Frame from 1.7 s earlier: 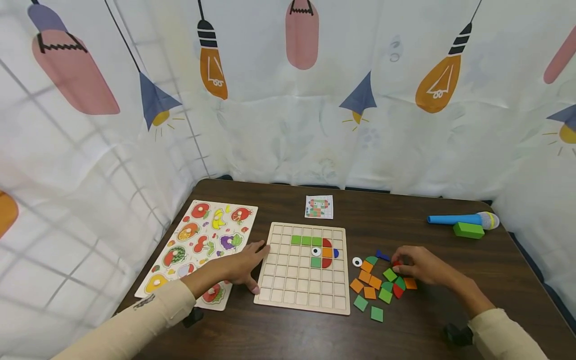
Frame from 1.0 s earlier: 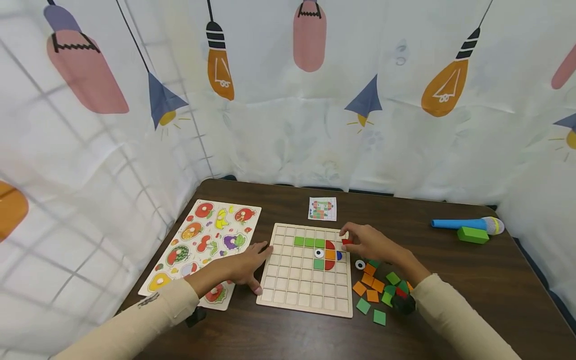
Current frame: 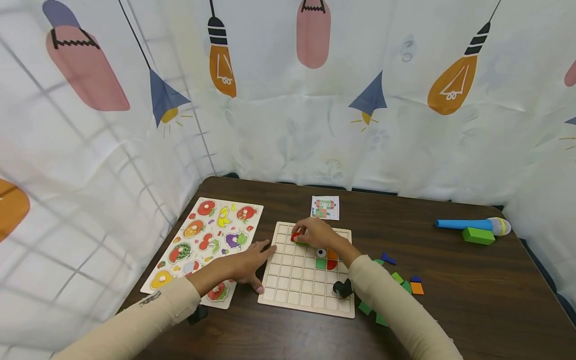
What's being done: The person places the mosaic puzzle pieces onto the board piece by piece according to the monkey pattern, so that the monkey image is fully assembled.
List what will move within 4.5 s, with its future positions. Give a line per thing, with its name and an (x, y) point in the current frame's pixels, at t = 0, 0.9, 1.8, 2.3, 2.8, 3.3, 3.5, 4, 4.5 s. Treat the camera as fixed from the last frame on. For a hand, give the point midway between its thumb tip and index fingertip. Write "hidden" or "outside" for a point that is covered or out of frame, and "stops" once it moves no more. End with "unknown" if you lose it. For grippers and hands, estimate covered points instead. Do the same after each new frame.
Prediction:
orange square tile: (381, 286) (381, 286) (381, 286) (381, 286) (381, 286) (381, 285) (381, 285) (382, 280) (346, 262)
right hand: (284, 239) (282, 242) (297, 234) (342, 244) (369, 284) (372, 288) (371, 288) (370, 281) (335, 268)

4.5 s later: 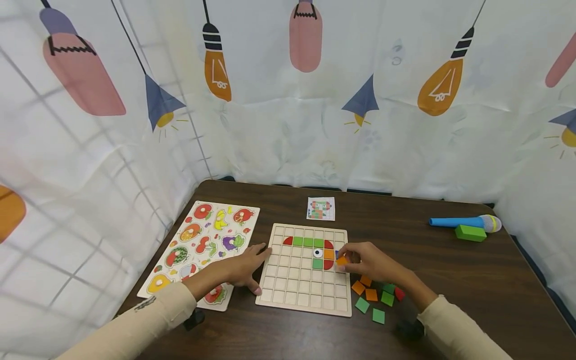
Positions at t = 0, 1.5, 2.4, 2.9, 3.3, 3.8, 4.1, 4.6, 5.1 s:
orange square tile: (342, 261) (287, 249) stops
blue semicircle tile: (387, 260) (387, 260) (387, 260) (387, 259) (387, 259) (386, 258) (387, 258) (360, 246) (308, 243)
right hand: (330, 268) (277, 254) (295, 249) (355, 252) (378, 260) (378, 263) (379, 263) (349, 248) (298, 246)

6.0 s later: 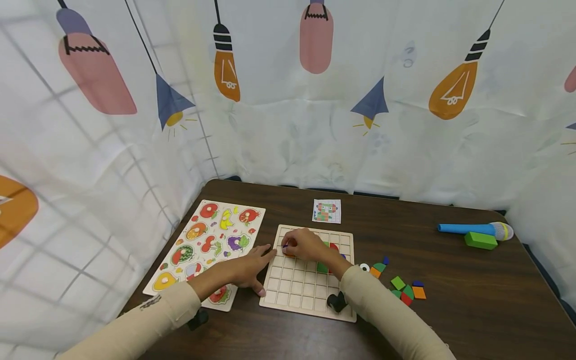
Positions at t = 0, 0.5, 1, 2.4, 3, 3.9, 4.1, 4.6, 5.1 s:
red quarter-circle tile: (406, 299) (406, 299) (406, 299) (406, 299) (405, 298) (410, 301) (408, 297) (364, 271) (309, 264)
right hand: (273, 251) (273, 253) (272, 253) (372, 271) (395, 302) (396, 308) (394, 303) (349, 277) (298, 271)

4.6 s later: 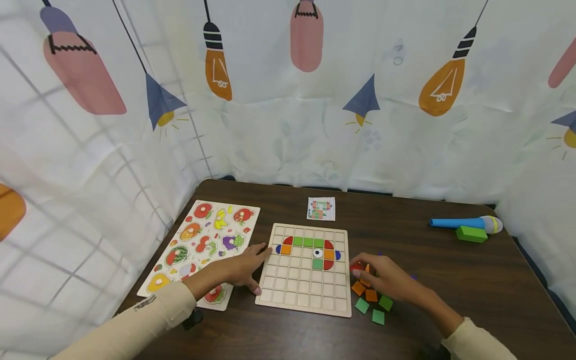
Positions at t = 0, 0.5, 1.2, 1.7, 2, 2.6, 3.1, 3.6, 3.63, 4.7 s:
red quarter-circle tile: (358, 267) (304, 262) (287, 260) stops
right hand: (344, 273) (292, 268) (275, 266) (278, 264) (280, 263) (314, 255) (356, 268) (381, 281) stops

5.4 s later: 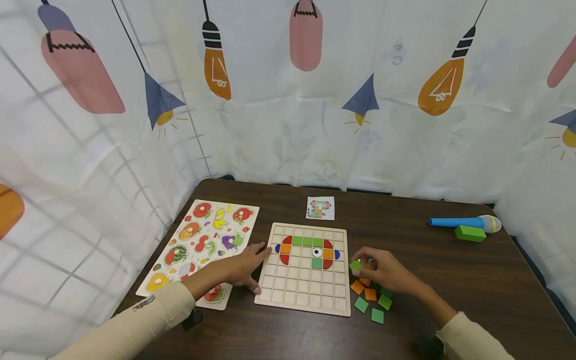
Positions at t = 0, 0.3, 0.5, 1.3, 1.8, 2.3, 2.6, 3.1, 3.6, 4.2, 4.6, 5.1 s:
light green square tile: (356, 265) (324, 263) (310, 263) (294, 260) stops
round white eye tile: (358, 263) (358, 263) (358, 263) (358, 263) (358, 263) (358, 263) (358, 263) (358, 263) (348, 255) (312, 250) (298, 249) (295, 249)
right hand: (345, 270) (316, 269) (302, 267) (286, 264) (288, 264) (339, 261) (349, 266) (348, 266) (336, 258) (300, 253) (285, 253) (285, 252)

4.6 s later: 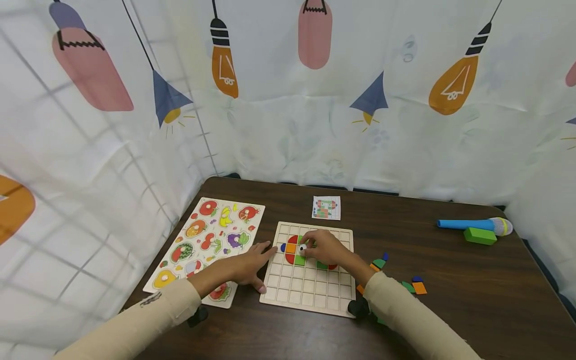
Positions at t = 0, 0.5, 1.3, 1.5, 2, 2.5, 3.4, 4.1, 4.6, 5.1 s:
orange square tile: (374, 271) (374, 271) (374, 271) (374, 271) (374, 271) (374, 271) (372, 271) (345, 269) (318, 271) (303, 272)
right hand: (291, 253) (290, 251) (300, 246) (314, 243) (354, 266) (364, 272) (362, 274) (332, 275) (306, 277) (292, 278)

